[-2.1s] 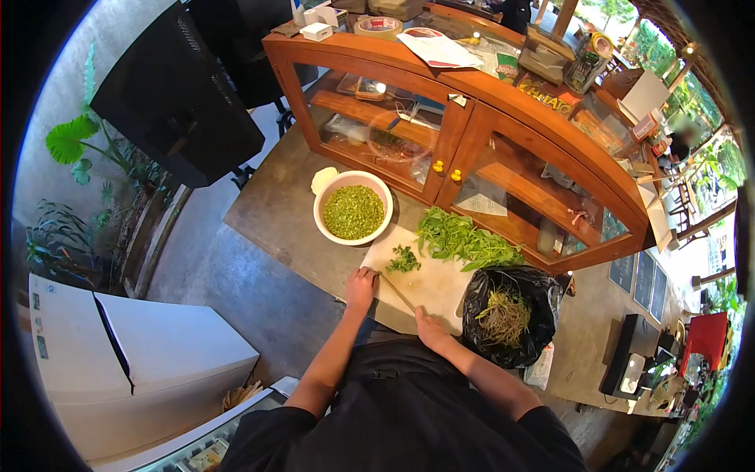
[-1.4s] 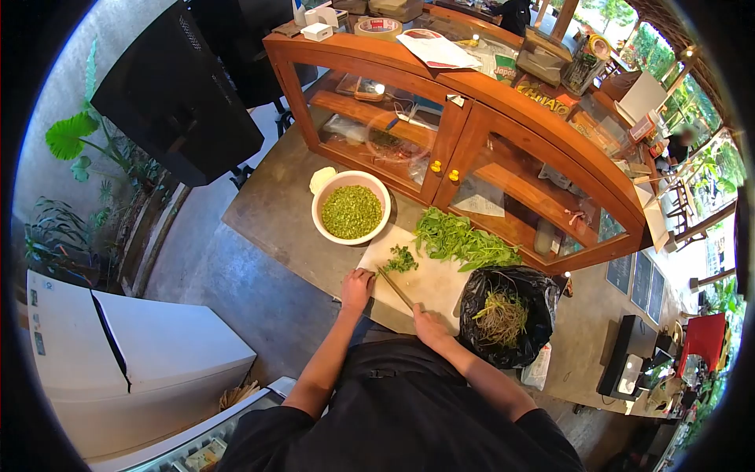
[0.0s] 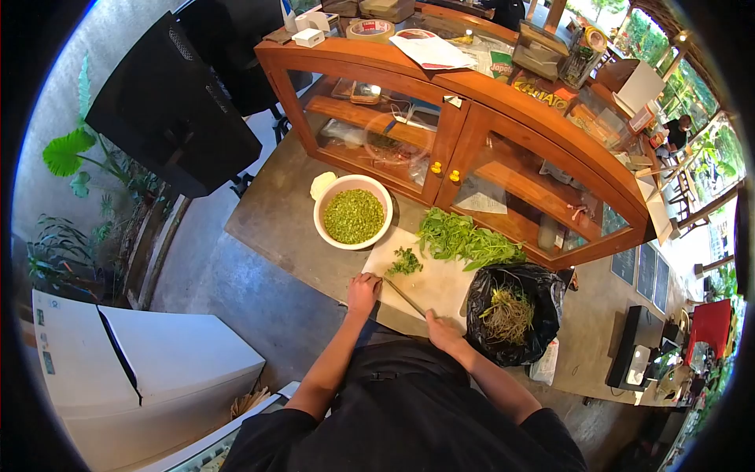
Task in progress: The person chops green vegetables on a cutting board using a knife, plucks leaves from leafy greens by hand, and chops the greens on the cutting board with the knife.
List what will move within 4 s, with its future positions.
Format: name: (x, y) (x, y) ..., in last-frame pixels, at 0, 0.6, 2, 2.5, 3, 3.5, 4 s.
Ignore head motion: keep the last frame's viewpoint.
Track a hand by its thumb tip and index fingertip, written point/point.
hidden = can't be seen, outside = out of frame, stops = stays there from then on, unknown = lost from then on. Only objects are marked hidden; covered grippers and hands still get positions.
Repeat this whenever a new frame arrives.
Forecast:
kitchen knife: (410, 302) (400, 302) (447, 297) (453, 296) stops
small bunch of green leaves: (379, 283) (365, 289) (390, 280) (393, 277) (425, 255) (440, 239) (434, 234)
left hand: (380, 281)/(379, 278) (376, 284)/(371, 284) (401, 281)/(400, 278) (403, 279)/(402, 277) (436, 254)/(435, 252) (451, 236)/(443, 238) (447, 227)/(441, 236)
right hand: (432, 322)/(432, 316) (412, 320)/(418, 316) (432, 308)/(446, 307) (446, 311)/(458, 310) (459, 253)/(459, 248) (454, 244)/(455, 240) (454, 234)/(453, 235)

